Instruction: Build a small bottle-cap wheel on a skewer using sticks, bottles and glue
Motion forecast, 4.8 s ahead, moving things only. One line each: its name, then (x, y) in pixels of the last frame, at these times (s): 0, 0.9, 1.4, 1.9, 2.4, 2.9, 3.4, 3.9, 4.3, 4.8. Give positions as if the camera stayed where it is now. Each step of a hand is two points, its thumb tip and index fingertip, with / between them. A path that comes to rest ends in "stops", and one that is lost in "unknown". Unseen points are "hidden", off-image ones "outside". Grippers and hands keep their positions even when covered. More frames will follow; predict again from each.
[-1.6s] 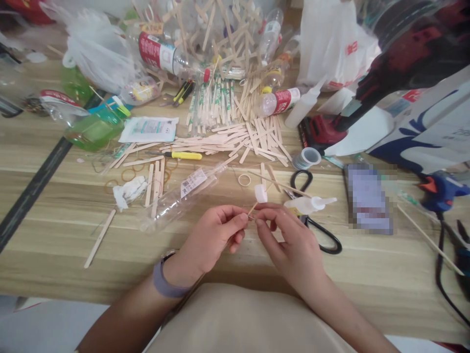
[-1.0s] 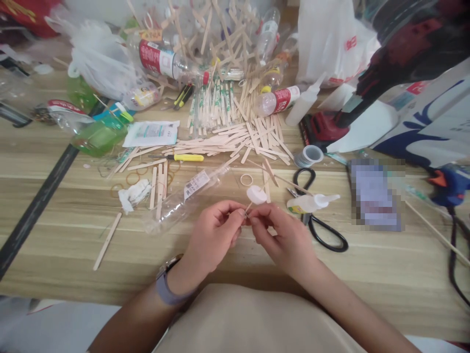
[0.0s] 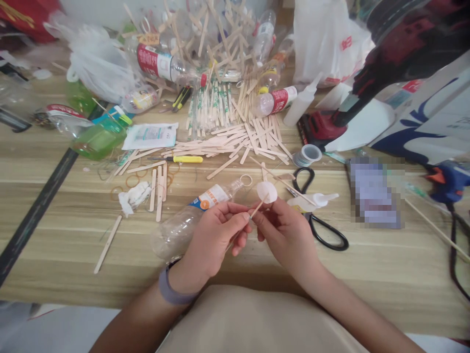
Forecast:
wooden skewer with white bottle cap and stick blades: (266, 194) (266, 196) (267, 198) (266, 195) (257, 206) stops
left hand: (252, 214)/(248, 217) (254, 211)/(250, 218) (255, 214)/(252, 224) (253, 213)/(244, 213) (251, 210)/(239, 211) (254, 211)/(241, 211) (250, 214)/(248, 216) (256, 214)/(250, 223) (252, 214)/(243, 224) (252, 214)/(239, 222)
right hand: (251, 210)/(251, 215) (263, 216)/(252, 213) (260, 218)/(259, 226) (260, 215)/(258, 225) (250, 209)/(253, 225) (249, 213)/(248, 222) (250, 212)/(248, 221) (253, 213)/(252, 217) (255, 217)/(249, 225) (259, 220)/(254, 221)

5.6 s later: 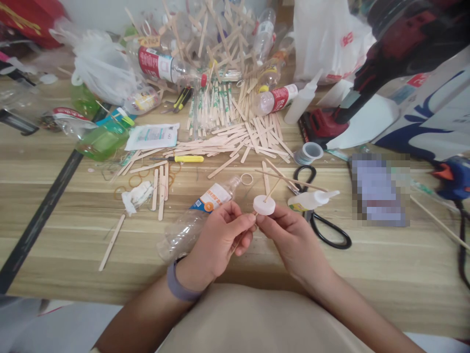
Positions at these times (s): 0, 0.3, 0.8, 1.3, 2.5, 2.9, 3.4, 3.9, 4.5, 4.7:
wooden skewer with white bottle cap and stick blades: (264, 205) (264, 205) (261, 205) (258, 203) (255, 188) (255, 188) (254, 188) (254, 188) (256, 188) (257, 190)
left hand: (259, 214)/(238, 221) (256, 214)/(240, 218) (253, 214)/(234, 217) (250, 214)/(232, 216) (247, 207)/(231, 211) (247, 207)/(232, 211) (248, 206)/(231, 209) (247, 208)/(231, 211) (247, 209)/(230, 211) (246, 212)/(229, 214)
right hand: (254, 213)/(254, 222) (255, 212)/(255, 221) (256, 217)/(252, 223) (269, 217)/(261, 223) (283, 217)/(284, 230) (288, 199)/(293, 227) (273, 210)/(278, 233) (284, 223)/(289, 233) (263, 220)/(263, 224) (260, 216)/(253, 212)

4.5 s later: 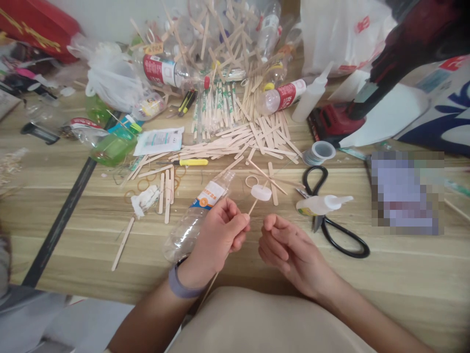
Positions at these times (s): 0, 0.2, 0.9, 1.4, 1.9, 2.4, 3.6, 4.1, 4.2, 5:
wooden skewer with white bottle cap and stick blades: (260, 193) (262, 195) (255, 204) (250, 217) (252, 218) (268, 204) (275, 205) stops
left hand: (251, 215)/(233, 216) (250, 218)/(233, 219) (247, 216)/(231, 219) (247, 221)/(230, 219) (250, 226)/(230, 225) (257, 224)/(236, 227) (268, 223)/(241, 223) (272, 224)/(242, 223) (272, 222)/(244, 222) (257, 230)/(267, 223)
right hand: (268, 227)/(268, 231) (265, 222)/(257, 218) (256, 232)/(255, 249) (254, 238)/(246, 248) (253, 227)/(245, 225) (266, 216)/(257, 222) (261, 224)/(261, 231) (263, 222)/(264, 231) (264, 222)/(265, 230) (265, 218)/(267, 227)

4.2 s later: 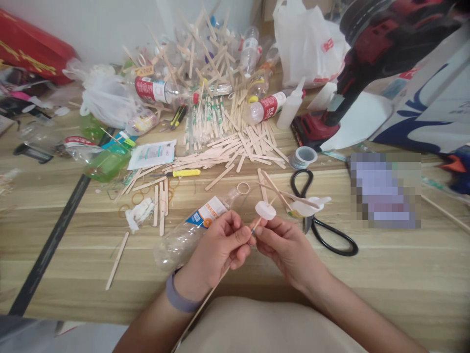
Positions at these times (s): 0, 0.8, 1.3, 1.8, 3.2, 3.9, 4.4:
left hand: (259, 227)/(235, 229) (249, 236)/(257, 228) (244, 233)/(254, 233) (250, 243)/(256, 240) (244, 234)/(254, 234) (250, 238)/(258, 230) (248, 237)/(251, 231)
right hand: (252, 227)/(255, 235) (253, 223)/(257, 232) (254, 225)/(253, 231) (256, 225)/(253, 230) (252, 225)/(255, 237) (254, 225)/(263, 239) (297, 231)/(301, 232)

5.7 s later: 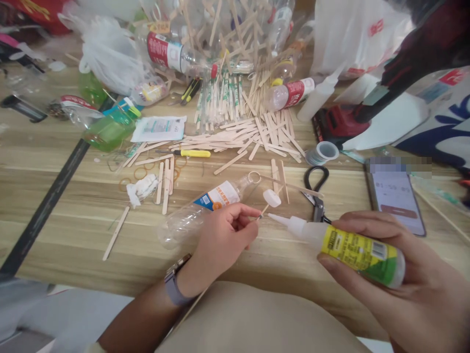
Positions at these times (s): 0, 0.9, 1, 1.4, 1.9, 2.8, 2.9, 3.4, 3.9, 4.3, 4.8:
glue bottle with yellow-green label: (350, 250) (333, 246) (331, 246) (348, 250) (338, 247) (356, 251) (350, 250) (347, 250) (346, 250) (349, 251) (352, 251)
right hand: (322, 247)/(332, 230) (309, 247)/(318, 230) (308, 247)/(318, 230) (321, 243)/(331, 230) (312, 246)/(321, 231) (325, 247)/(335, 233) (322, 250)/(332, 234) (318, 247)/(328, 232) (319, 249)/(330, 233) stops

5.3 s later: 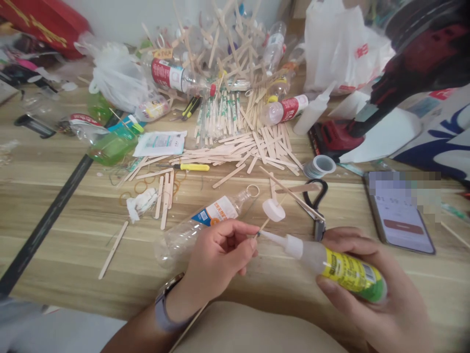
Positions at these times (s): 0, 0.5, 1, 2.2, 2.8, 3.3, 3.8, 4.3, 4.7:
glue bottle with yellow-green label: (339, 268) (330, 261) (323, 254) (329, 256) (327, 257) (328, 256) (324, 258) stops
left hand: (259, 243)/(259, 236) (260, 243)/(257, 235) (258, 241)/(257, 234) (257, 237)/(255, 232) (256, 239)/(257, 234) (255, 238)/(256, 235) (250, 239)/(256, 234) stops
right hand: (317, 265)/(327, 254) (312, 262)/(319, 248) (309, 259)/(314, 245) (314, 258)/(320, 246) (311, 257)/(319, 245) (314, 259)/(321, 245) (308, 259)/(317, 246) stops

